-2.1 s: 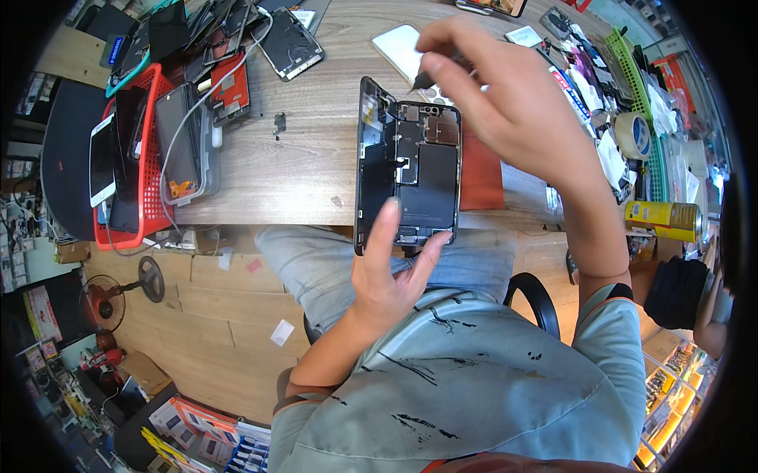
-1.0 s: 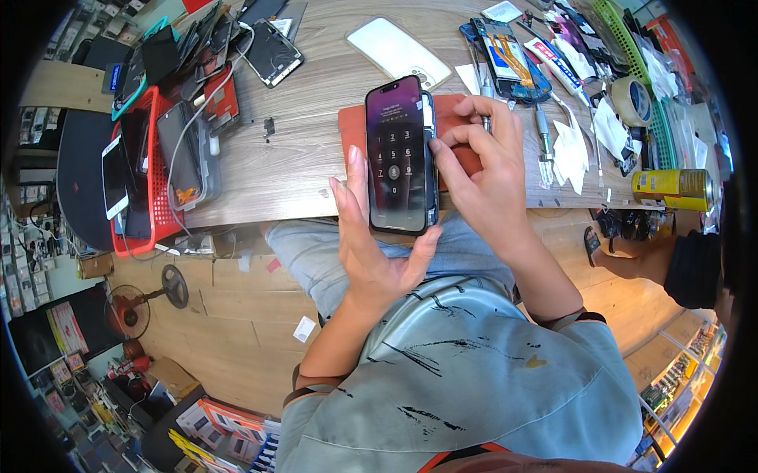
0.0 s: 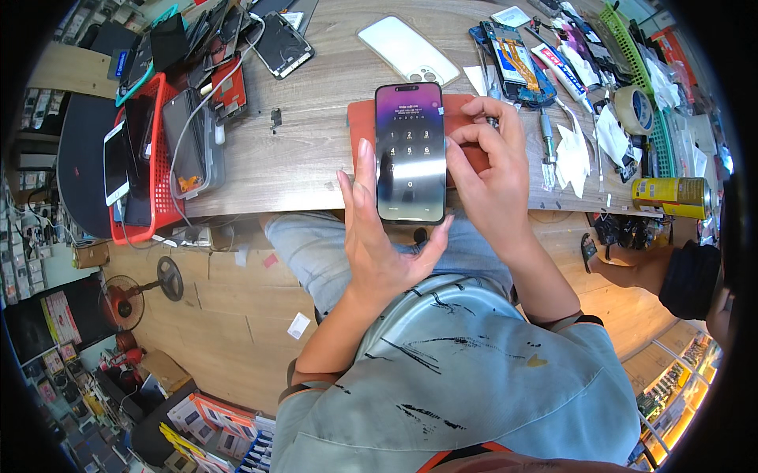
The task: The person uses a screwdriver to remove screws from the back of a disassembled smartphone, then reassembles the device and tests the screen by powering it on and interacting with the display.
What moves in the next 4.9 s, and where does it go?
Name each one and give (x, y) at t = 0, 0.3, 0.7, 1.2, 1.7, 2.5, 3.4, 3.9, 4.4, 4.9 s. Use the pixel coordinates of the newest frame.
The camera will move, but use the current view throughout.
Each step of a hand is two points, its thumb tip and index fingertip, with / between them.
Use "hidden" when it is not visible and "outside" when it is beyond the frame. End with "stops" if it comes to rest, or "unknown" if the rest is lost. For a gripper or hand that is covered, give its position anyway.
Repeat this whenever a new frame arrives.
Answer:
silver precision screwdriver: (493, 119) (495, 121) (495, 122) (494, 121) (494, 120) hidden hidden (500, 138) (491, 146) (491, 146)
left hand: (442, 217)/(353, 179) (439, 218)/(346, 182) (438, 217)/(344, 178) (437, 216)/(340, 178) (438, 217)/(341, 179) (436, 216)/(339, 175) (430, 217)/(312, 169) (434, 217)/(362, 162) (385, 143)/(339, 92) (395, 83)/(386, 59)
right hand: (450, 147)/(458, 144) (451, 148)/(460, 143) (451, 146)/(460, 141) (452, 146)/(460, 142) (451, 146)/(458, 142) (495, 136)/(498, 131) (494, 159)/(491, 130) (499, 162)/(497, 121) (493, 176)/(510, 141) (424, 256)/(461, 172)

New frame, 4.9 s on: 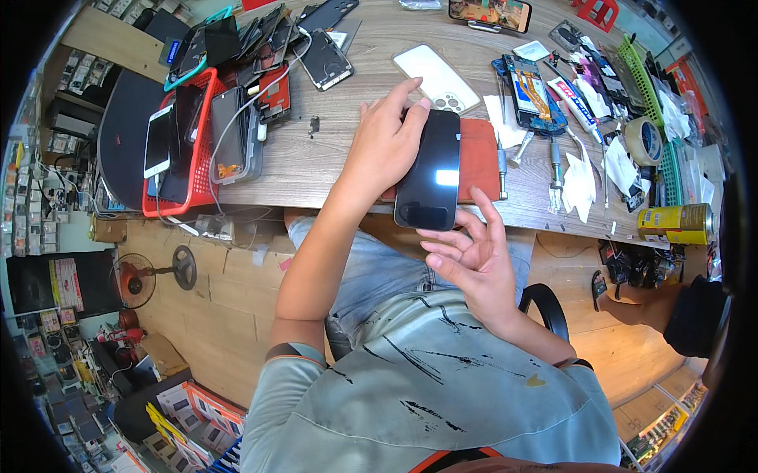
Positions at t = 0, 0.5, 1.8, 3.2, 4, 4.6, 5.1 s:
black smartphone: (429, 169) (440, 167) (426, 212) (420, 211) (419, 218) stops
left hand: (422, 104)/(416, 83) (434, 119)/(414, 76) (418, 202)/(401, 142) (403, 205)/(399, 146) (403, 208)/(398, 152) (400, 204)/(406, 156) (391, 196)/(417, 167)
right hand: (433, 260)/(474, 188) (432, 260)/(467, 178) (430, 284)/(468, 202) (436, 282)/(441, 227) (435, 286)/(436, 233) (435, 285)/(436, 230) (431, 286)/(456, 213)

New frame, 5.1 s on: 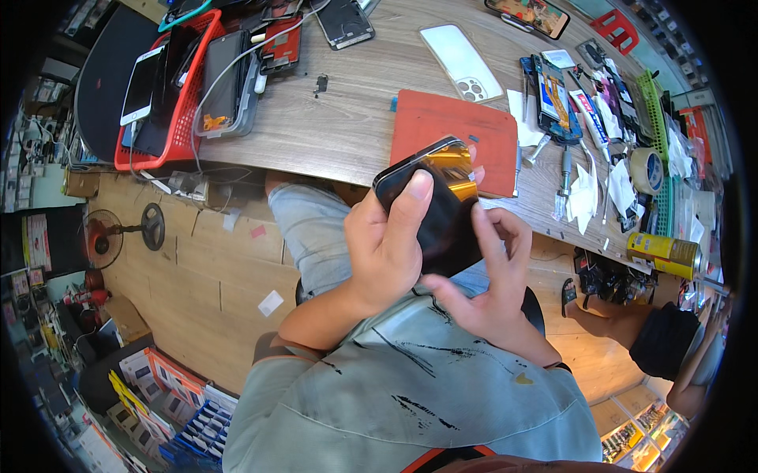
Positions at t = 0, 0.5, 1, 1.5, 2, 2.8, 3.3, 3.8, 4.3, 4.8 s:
black smartphone: (437, 209) (441, 218) (433, 217) (427, 219) (422, 217) (425, 222) (420, 215) (412, 212) (414, 207) (444, 174)
left hand: (416, 175)/(441, 149) (420, 176)/(444, 160) (461, 205)/(458, 175) (445, 205)/(442, 184) (442, 202)/(427, 179) (457, 222)/(453, 192) (424, 187)/(416, 171) (420, 185)/(410, 167) (428, 183)/(426, 164) (461, 211)/(462, 205)
right hand: (432, 278)/(476, 206) (463, 255)/(471, 223) (453, 259)/(470, 236) (441, 269)/(462, 240) (457, 263)/(461, 243) (478, 231)/(483, 219) (519, 214)/(528, 198) (460, 259)/(457, 239) (466, 248)/(463, 232) (463, 250)/(472, 202)

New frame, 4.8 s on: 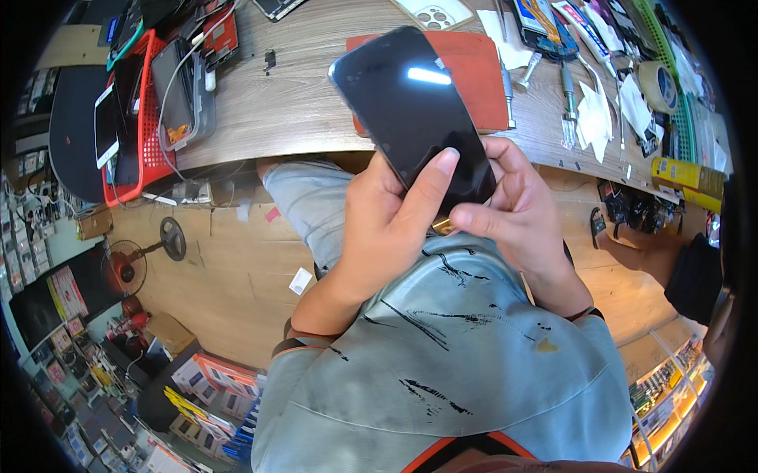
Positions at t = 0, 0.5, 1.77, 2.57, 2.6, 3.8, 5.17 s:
black smartphone: (415, 118) (423, 121) (401, 129) (354, 95) (348, 91) (345, 49) (340, 50)
left hand: (442, 158)/(445, 149) (448, 154)/(451, 158) (398, 118)/(410, 115) (354, 65)/(374, 53) (345, 57)/(367, 46) (308, 32)/(336, 6) (326, 33)/(345, 12)
right hand: (455, 203)/(459, 144) (446, 217)/(460, 145) (461, 159)/(432, 141) (459, 156)/(463, 123) (467, 145)/(478, 111) (516, 88)/(508, 59) (490, 53)/(495, 42)

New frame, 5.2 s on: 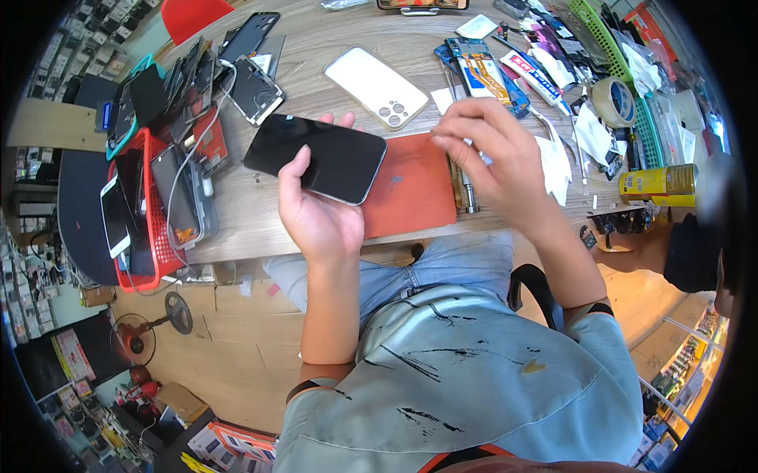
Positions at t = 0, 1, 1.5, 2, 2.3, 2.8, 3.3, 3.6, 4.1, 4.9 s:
left hand: (302, 148)/(316, 117) (339, 144)/(318, 114) (342, 143)/(318, 114) (338, 140)/(319, 108) (338, 141)/(327, 108) (339, 139)/(328, 109) (341, 140)/(330, 110) (342, 140)/(331, 109) (344, 141)/(344, 112) (337, 140)/(321, 109)
right hand: (442, 141)/(445, 130) (392, 174)/(396, 162) (394, 173)/(394, 160) (390, 166)/(388, 157) (391, 166)/(390, 158) (393, 168)/(393, 156) (393, 168)/(395, 158) (394, 167)/(396, 157) (392, 168)/(400, 159) (472, 124)/(451, 113)

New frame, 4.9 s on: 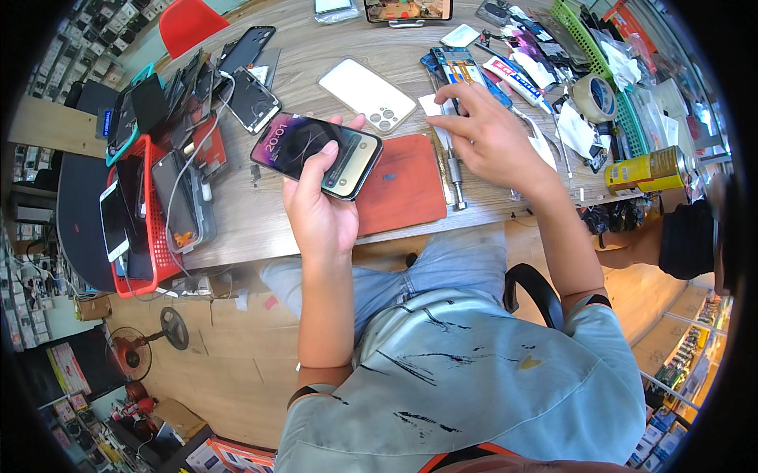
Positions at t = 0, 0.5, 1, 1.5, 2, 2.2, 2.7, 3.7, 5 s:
black smartphone: (316, 155) (315, 155) (315, 156) (316, 157) (315, 157) (315, 157) (315, 156) (316, 155) (361, 180)
right hand: (457, 130)/(437, 120) (432, 127)/(430, 118) (434, 112)/(436, 103) (427, 122)/(421, 119) (415, 128)/(418, 123) (415, 129)/(420, 126) (425, 122)/(420, 119) (397, 168)/(397, 146) (404, 213)/(409, 195)

